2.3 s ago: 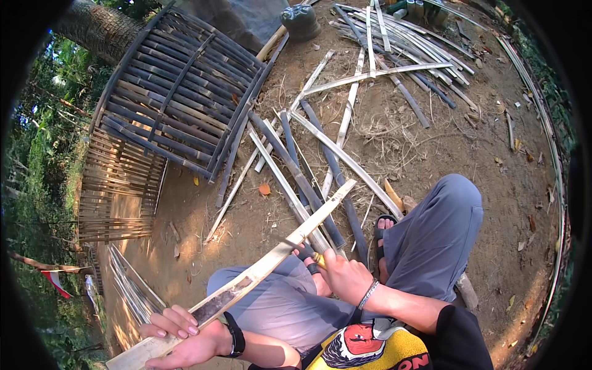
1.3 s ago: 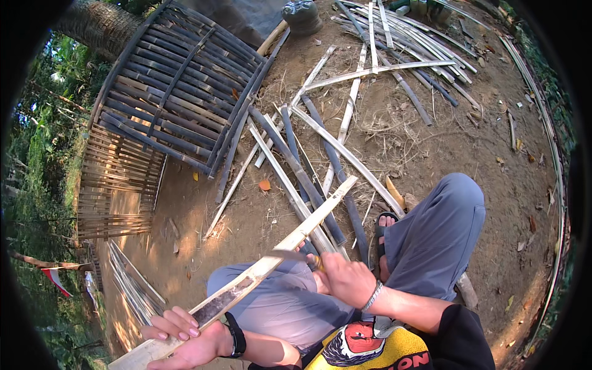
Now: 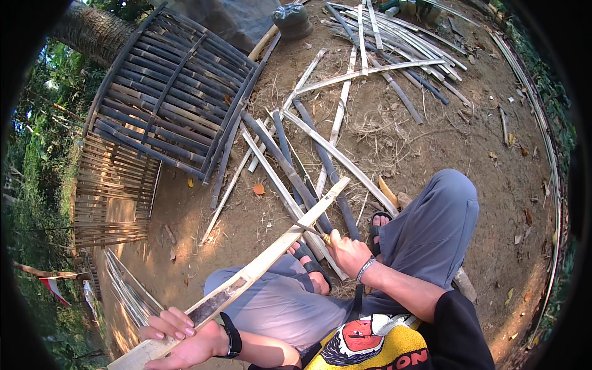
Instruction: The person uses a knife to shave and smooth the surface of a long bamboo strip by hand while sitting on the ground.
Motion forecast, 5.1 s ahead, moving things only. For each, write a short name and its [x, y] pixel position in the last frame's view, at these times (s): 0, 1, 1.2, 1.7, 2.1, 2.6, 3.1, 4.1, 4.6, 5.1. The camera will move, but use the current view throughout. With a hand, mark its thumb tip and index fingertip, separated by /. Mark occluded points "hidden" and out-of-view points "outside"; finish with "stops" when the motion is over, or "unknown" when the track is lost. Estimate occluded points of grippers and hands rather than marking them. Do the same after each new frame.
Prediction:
knife with a yellow handle: [318, 234] [289, 258] [308, 239] [312, 237] [312, 234] [316, 229] [299, 242] [318, 223] [306, 236] [316, 225]
left hand: [144, 363]/[162, 337] [141, 350]/[158, 328] [143, 351]/[159, 328] [142, 351]/[160, 328] [141, 344]/[157, 322] stops
right hand: [323, 254]/[333, 247] [308, 262]/[317, 251] [316, 256]/[325, 247] [325, 244]/[335, 238] [315, 249]/[325, 243] [321, 242]/[329, 235] [314, 251]/[322, 241] [325, 239]/[331, 230] stops

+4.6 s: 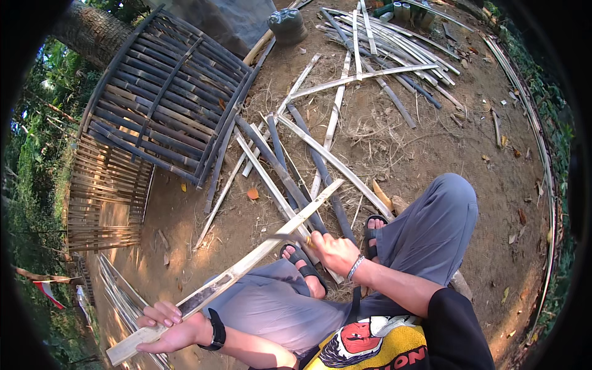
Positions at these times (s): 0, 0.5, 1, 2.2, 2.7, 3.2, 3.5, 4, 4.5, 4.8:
knife with a yellow handle: [301, 239] [310, 227] [316, 229] [319, 218] [287, 242] [326, 217] [313, 222] [292, 242] [303, 232] [293, 238]
left hand: [135, 346]/[152, 323] [136, 348]/[151, 325] [136, 350]/[153, 328] [134, 330]/[149, 312] [137, 329]/[151, 312] [135, 330]/[149, 312] [134, 329]/[149, 310] [135, 336]/[151, 316] [137, 339]/[152, 319] [136, 334]/[152, 315]
right hand: [323, 245]/[325, 235] [319, 244]/[325, 235] [315, 252]/[322, 240] [325, 230]/[327, 226] [302, 250]/[306, 242] [320, 233]/[325, 229] [316, 232]/[322, 228] [310, 250]/[313, 244] [316, 244]/[317, 238] [308, 248]/[310, 241]

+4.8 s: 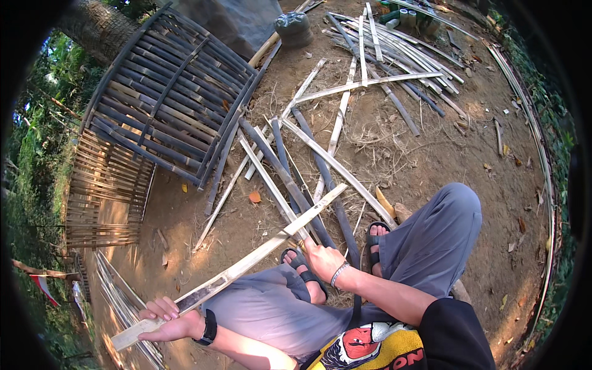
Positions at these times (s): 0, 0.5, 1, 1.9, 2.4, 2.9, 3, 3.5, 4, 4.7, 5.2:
knife with a yellow handle: [299, 241] [331, 220] [311, 236] [303, 239] [323, 224] [309, 233] [303, 239] [299, 243] [295, 252] [295, 251] [339, 215]
right hand: [314, 252]/[316, 245] [332, 237]/[335, 234] [320, 243]/[326, 237] [315, 247]/[322, 241] [321, 238]/[328, 234] [316, 245]/[321, 239] [312, 251]/[316, 246] [310, 254]/[316, 247] [301, 268]/[310, 257] [307, 263]/[313, 253] [333, 234]/[338, 230]

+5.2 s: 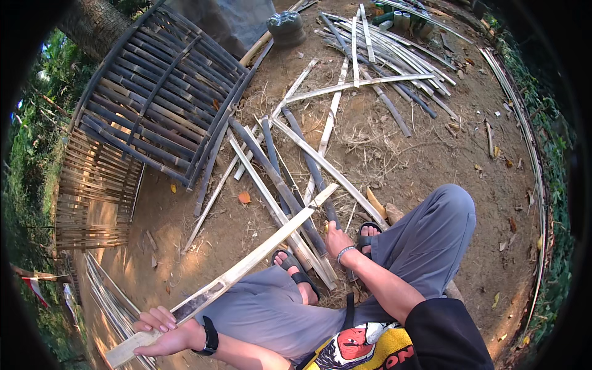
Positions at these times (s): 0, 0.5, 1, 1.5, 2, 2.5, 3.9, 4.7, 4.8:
long pale bamboo strip with a dark patch: [252, 260] [245, 264] [250, 258] [245, 262] [191, 198] [163, 203] [142, 209] [258, 263] [256, 262]
knife with a yellow handle: [324, 218] [285, 249] [323, 215] [317, 214] [318, 199] [315, 199] [323, 169] [313, 223] [301, 237]
left hand: [133, 353]/[148, 332] [132, 348]/[147, 329] [130, 348]/[146, 329] [129, 353]/[146, 335] [61, 210]/[94, 195] [59, 197]/[96, 181] [52, 169]/[94, 156] [145, 363]/[161, 344] [143, 358]/[158, 340]
right hand: [319, 238]/[324, 234] [296, 260]/[299, 251] [320, 235]/[325, 230] [328, 228]/[330, 224] [320, 214]/[328, 207] [320, 212]/[328, 203] [318, 194]/[325, 187] [310, 235]/[321, 233] [311, 235]/[323, 234]

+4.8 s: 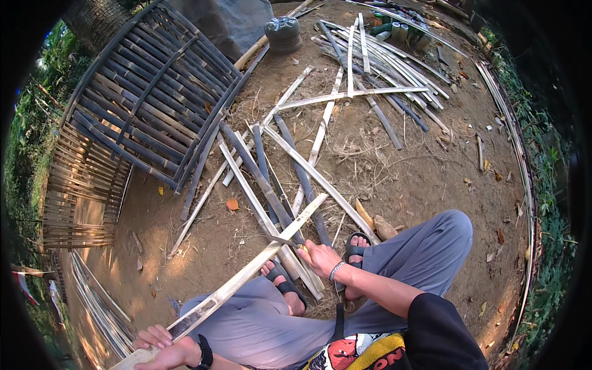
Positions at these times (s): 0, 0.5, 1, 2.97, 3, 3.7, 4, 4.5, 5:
long pale bamboo strip with a dark patch: [251, 269] [254, 265] [256, 274] [260, 288] [260, 288] [263, 286] [260, 282] stops
knife with a yellow handle: [295, 244] [311, 231] [274, 278] [291, 267] [291, 269] [299, 262] [304, 251] [289, 269] [309, 230]
left hand: [132, 363]/[148, 345] [131, 360]/[145, 342] outside/[155, 359] outside outside outside outside outside outside/[164, 368]
right hand: [305, 242]/[317, 241] [311, 233]/[320, 243] [274, 284]/[291, 288] [284, 279]/[304, 288] [284, 281]/[305, 290] [294, 266]/[309, 281] [297, 255]/[308, 276] [290, 265]/[303, 282] [307, 233]/[316, 259]

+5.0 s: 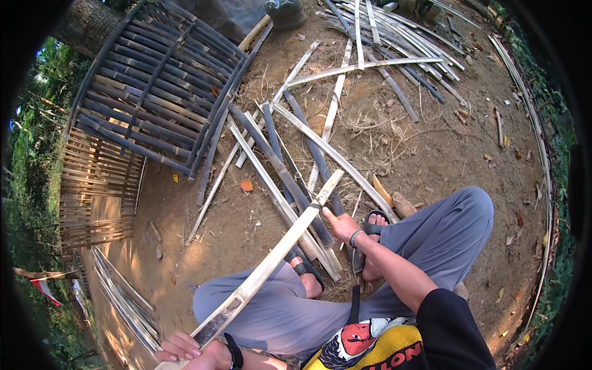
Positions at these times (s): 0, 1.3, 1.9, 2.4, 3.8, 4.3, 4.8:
long pale bamboo strip with a dark patch: [267, 265] [266, 250] [256, 244] [259, 239] [257, 242] [210, 272] [188, 295]
knife with a yellow handle: [323, 210] [332, 197] [301, 221] [324, 197] [302, 219] [308, 205] [319, 199]
left hand: outside/[176, 358] [144, 356]/[158, 336] [133, 334]/[146, 316] [132, 331]/[145, 313] [133, 332]/[147, 314] [138, 328]/[150, 310] [137, 332]/[152, 310]
right hand: [321, 214]/[331, 241] [327, 202]/[338, 228] [304, 216]/[321, 230] [318, 200]/[332, 217] [299, 219]/[322, 232] [309, 208]/[325, 223] [324, 199]/[337, 220]

